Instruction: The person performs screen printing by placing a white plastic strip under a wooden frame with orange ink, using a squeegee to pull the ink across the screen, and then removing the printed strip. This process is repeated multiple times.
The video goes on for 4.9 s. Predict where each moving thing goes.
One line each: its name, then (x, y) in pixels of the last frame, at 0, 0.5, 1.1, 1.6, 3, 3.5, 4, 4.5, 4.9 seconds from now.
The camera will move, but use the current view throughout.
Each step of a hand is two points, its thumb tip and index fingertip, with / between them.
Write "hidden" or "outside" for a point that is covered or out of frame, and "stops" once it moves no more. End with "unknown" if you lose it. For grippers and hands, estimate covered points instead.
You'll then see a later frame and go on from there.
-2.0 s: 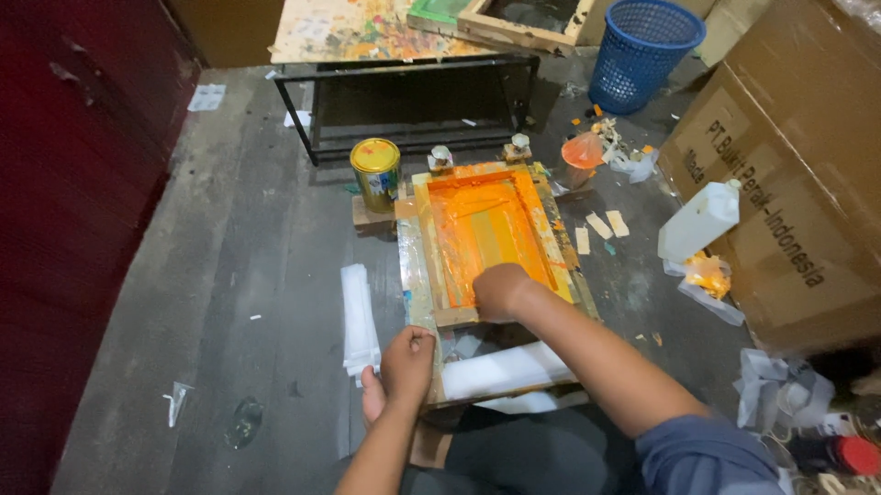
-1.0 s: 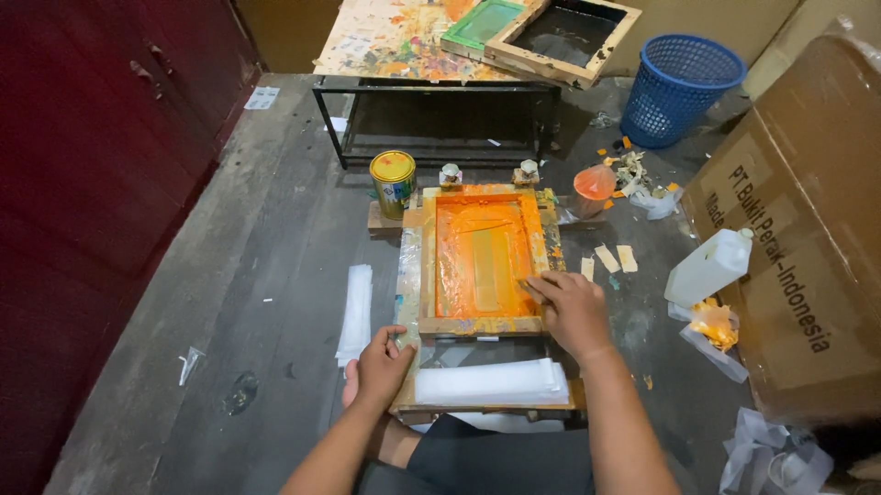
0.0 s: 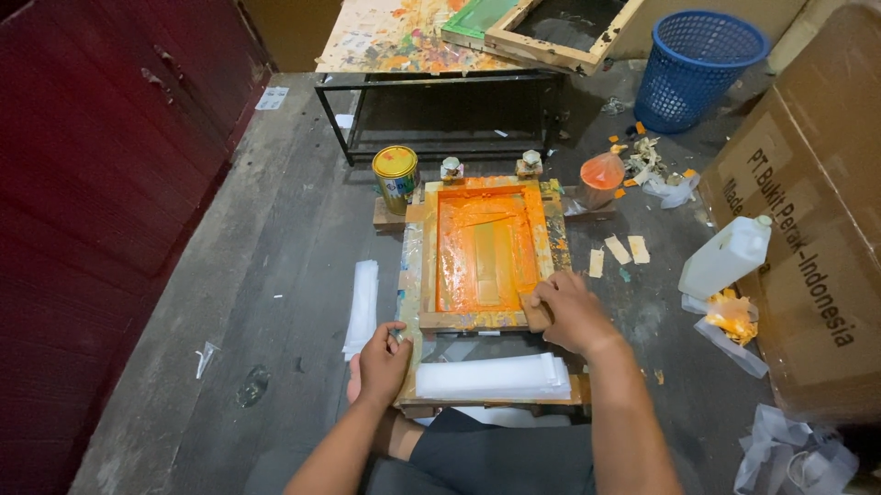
wooden squeegee: (535, 311) (530, 308) (530, 303) (529, 307) (559, 232) (567, 234) (573, 236) (570, 241) (554, 265)
wooden screen frame with orange ink: (486, 253) (486, 253) (486, 253) (486, 253) (484, 216) (489, 217) (491, 218) (491, 220) (489, 232)
translucent white plastic strip: hidden hidden hidden hidden (493, 300) (498, 296) (495, 294) (490, 296) (461, 350)
left hand: (407, 342)/(405, 332) (408, 342)/(406, 331) (408, 341)/(406, 331) (407, 341)/(406, 332) (454, 343)/(453, 323) (497, 339)/(504, 317) (482, 335)/(496, 314) (454, 331)/(467, 314) (408, 352)/(411, 350)
right hand: (551, 336)/(538, 310) (541, 336)/(533, 294) (533, 335)/(529, 283) (532, 330)/(519, 296) (541, 266)/(536, 237) (542, 267)/(539, 238) (542, 268)/(540, 239) (541, 274)/(539, 244) (541, 297)/(539, 258)

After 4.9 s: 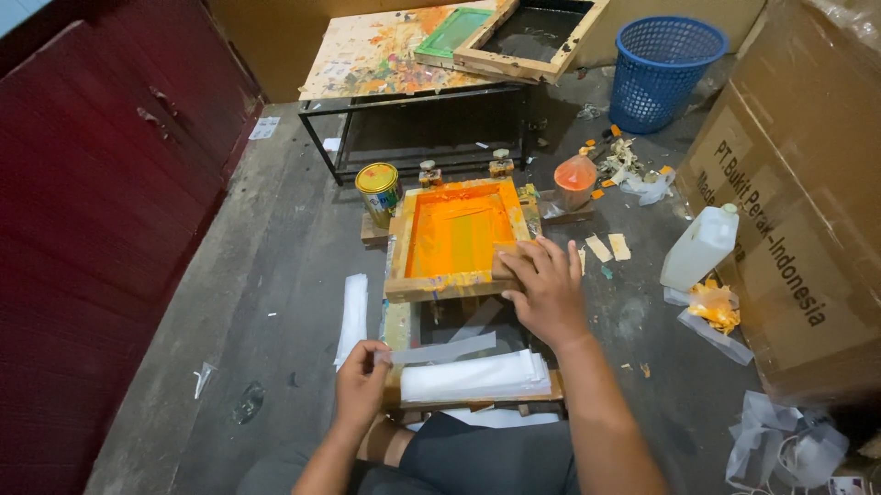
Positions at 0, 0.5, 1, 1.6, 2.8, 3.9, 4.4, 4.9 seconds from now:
wooden squeegee: (512, 261) (509, 297) (506, 304) stops
wooden screen frame with orange ink: (458, 237) (464, 257) stops
translucent white plastic strip: (438, 352) (432, 325) (424, 308) (426, 306) (448, 316) (449, 314) (440, 314) (435, 310)
left hand: (386, 357)/(389, 355) (388, 355)/(382, 354) (398, 351)/(391, 347) (405, 347)/(404, 336) (416, 354)/(418, 342) (399, 348)/(393, 322) (390, 345)/(390, 327) (387, 349)/(387, 330)
right hand: (510, 295)/(503, 258) (510, 331)/(493, 282) (443, 329)/(466, 266) (410, 347)/(417, 341) (464, 292)/(472, 297) (492, 286)/(500, 276) (501, 286)/(483, 275) (480, 290)/(476, 272)

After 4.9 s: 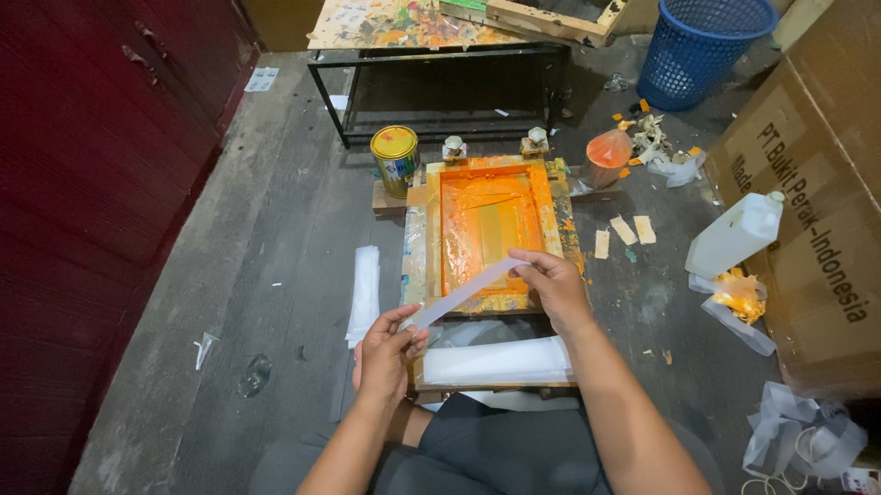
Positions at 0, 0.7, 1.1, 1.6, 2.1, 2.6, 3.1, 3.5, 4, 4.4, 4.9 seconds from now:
translucent white plastic strip: (467, 290) (472, 289) (477, 289) (476, 289) (475, 291) (473, 286) (466, 302) (398, 278) (349, 275) (353, 286) (345, 295)
left hand: (414, 328)/(413, 308) (439, 331)/(430, 311) (433, 327)/(429, 317) (431, 326)/(427, 316) (428, 325)/(423, 315) (422, 325)/(419, 315) (413, 330)/(413, 320) (355, 329)/(356, 319) (345, 317)/(348, 301) (348, 319)/(354, 311) (342, 332)/(346, 330)
right hand: (519, 271)/(514, 252) (530, 252)/(526, 245) (526, 253)/(524, 247) (526, 256)/(523, 249) (526, 255)/(523, 247) (523, 258)/(518, 258) (501, 272)/(502, 275) (434, 244)/(436, 243) (352, 236)/(352, 227) (360, 257)/(358, 248) (341, 277)/(365, 257)

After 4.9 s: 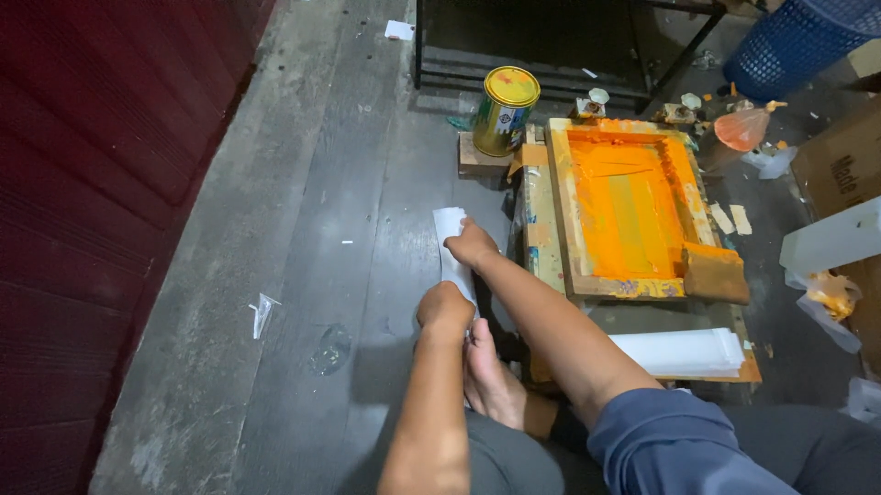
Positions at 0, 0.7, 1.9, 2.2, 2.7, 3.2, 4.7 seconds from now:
translucent white plastic strip: hidden hidden (686, 360) (686, 360) (683, 360) (699, 351) (671, 334)
left hand: (460, 307)/(457, 305) (491, 291)/(472, 272) (645, 371)/(630, 344) (630, 367)/(619, 341) (624, 363)/(614, 344) (630, 347)/(627, 353) (640, 316)/(612, 286)
right hand: (445, 242)/(465, 221) (563, 294)/(559, 263) (738, 365)/(725, 335) (748, 364)/(735, 341) (749, 361)/(738, 343) (762, 345)/(764, 343) (729, 358)/(709, 336)

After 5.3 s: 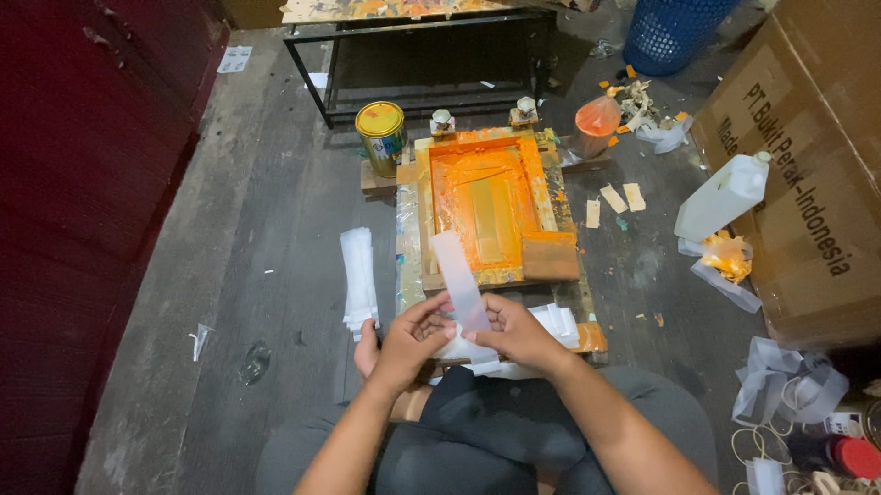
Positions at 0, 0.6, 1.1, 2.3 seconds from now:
translucent white plastic strip: (463, 294) (484, 280) (498, 288) (512, 298)
left hand: (455, 334)/(446, 293) (472, 348)/(464, 314) (473, 352)/(470, 327) (481, 360)/(470, 352)
right hand: (465, 333)/(460, 317) (469, 322)/(472, 301) (489, 301)/(494, 284) (542, 261)/(546, 242)

